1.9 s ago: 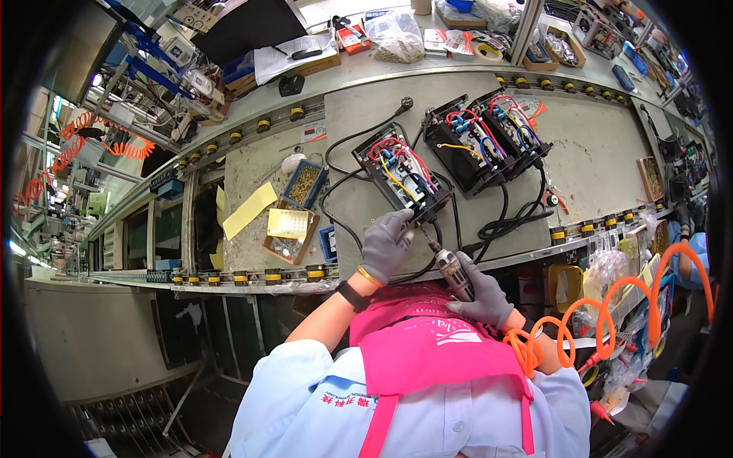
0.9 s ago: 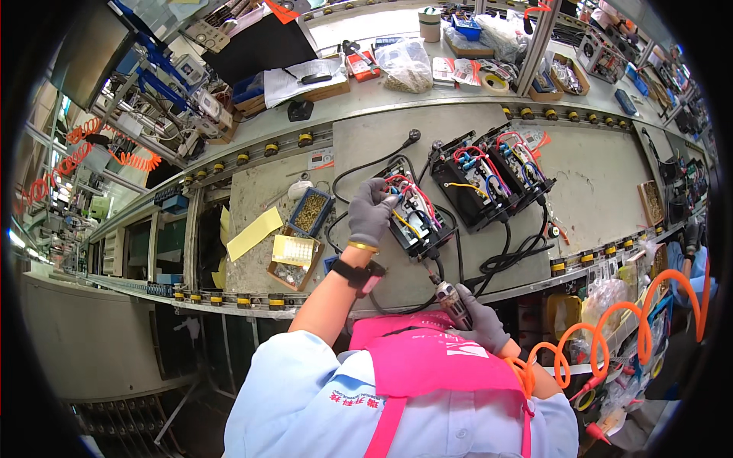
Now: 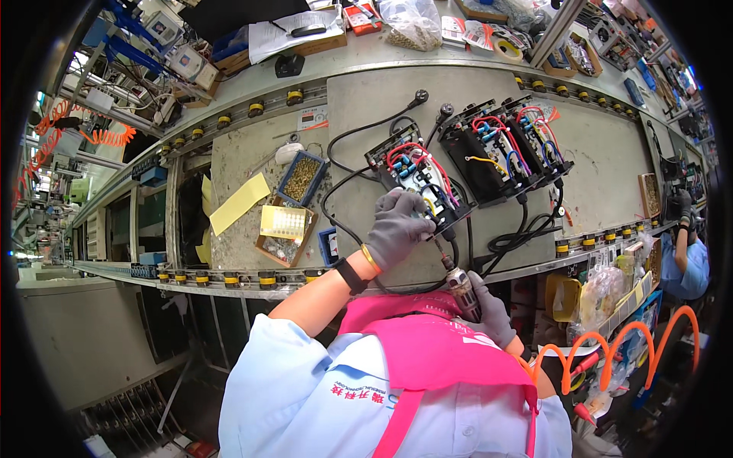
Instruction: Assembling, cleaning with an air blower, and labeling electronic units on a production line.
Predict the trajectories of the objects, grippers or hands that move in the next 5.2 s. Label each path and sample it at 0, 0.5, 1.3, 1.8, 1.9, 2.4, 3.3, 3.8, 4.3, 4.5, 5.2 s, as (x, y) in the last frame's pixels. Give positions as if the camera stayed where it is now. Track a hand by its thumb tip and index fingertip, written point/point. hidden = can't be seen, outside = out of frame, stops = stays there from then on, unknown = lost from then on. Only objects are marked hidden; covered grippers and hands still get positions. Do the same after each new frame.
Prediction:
left hand: (426, 233)/(431, 230) (428, 229)/(431, 228) (428, 254)/(436, 233) (360, 240)/(361, 231) (363, 237)/(365, 233) (370, 234)/(368, 230) (424, 232)/(427, 232) (421, 244)/(428, 238) (423, 245)/(434, 232) stops

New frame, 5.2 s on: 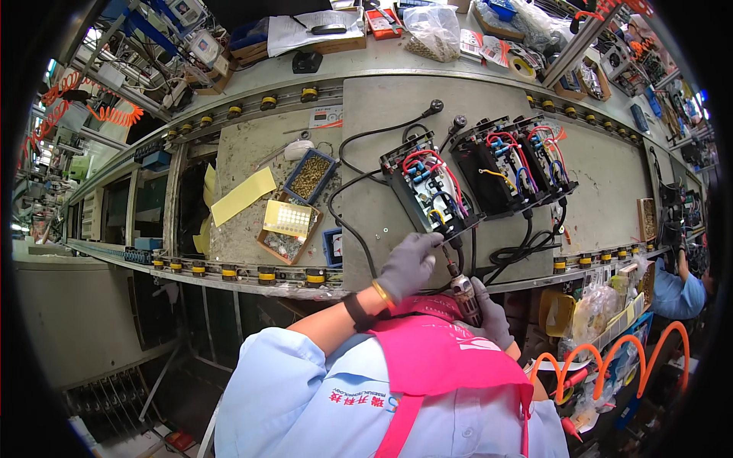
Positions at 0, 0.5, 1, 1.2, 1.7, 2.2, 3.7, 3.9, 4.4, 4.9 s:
pneumatic screwdriver: (465, 298) (466, 297) (467, 294) (466, 292) (487, 311) (510, 330) (535, 321) (536, 298) (526, 266) (526, 264)
left hand: (431, 256)/(439, 238) (432, 252)/(442, 236) (437, 243)/(436, 237) (435, 237)/(438, 232) (372, 227)/(375, 215) (389, 245)/(384, 238) (518, 263)/(515, 268) (512, 236)/(508, 228) (495, 214)/(501, 198) (500, 212)/(503, 195)
right hand: (454, 325)/(477, 276) (456, 323)/(476, 273) (458, 321)/(476, 270) (457, 319)/(475, 269) (476, 338)/(494, 289) (499, 359)/(518, 312) (530, 352)/(542, 300) (530, 329)/(542, 277) (519, 291)/(533, 244) (521, 289)/(532, 243)

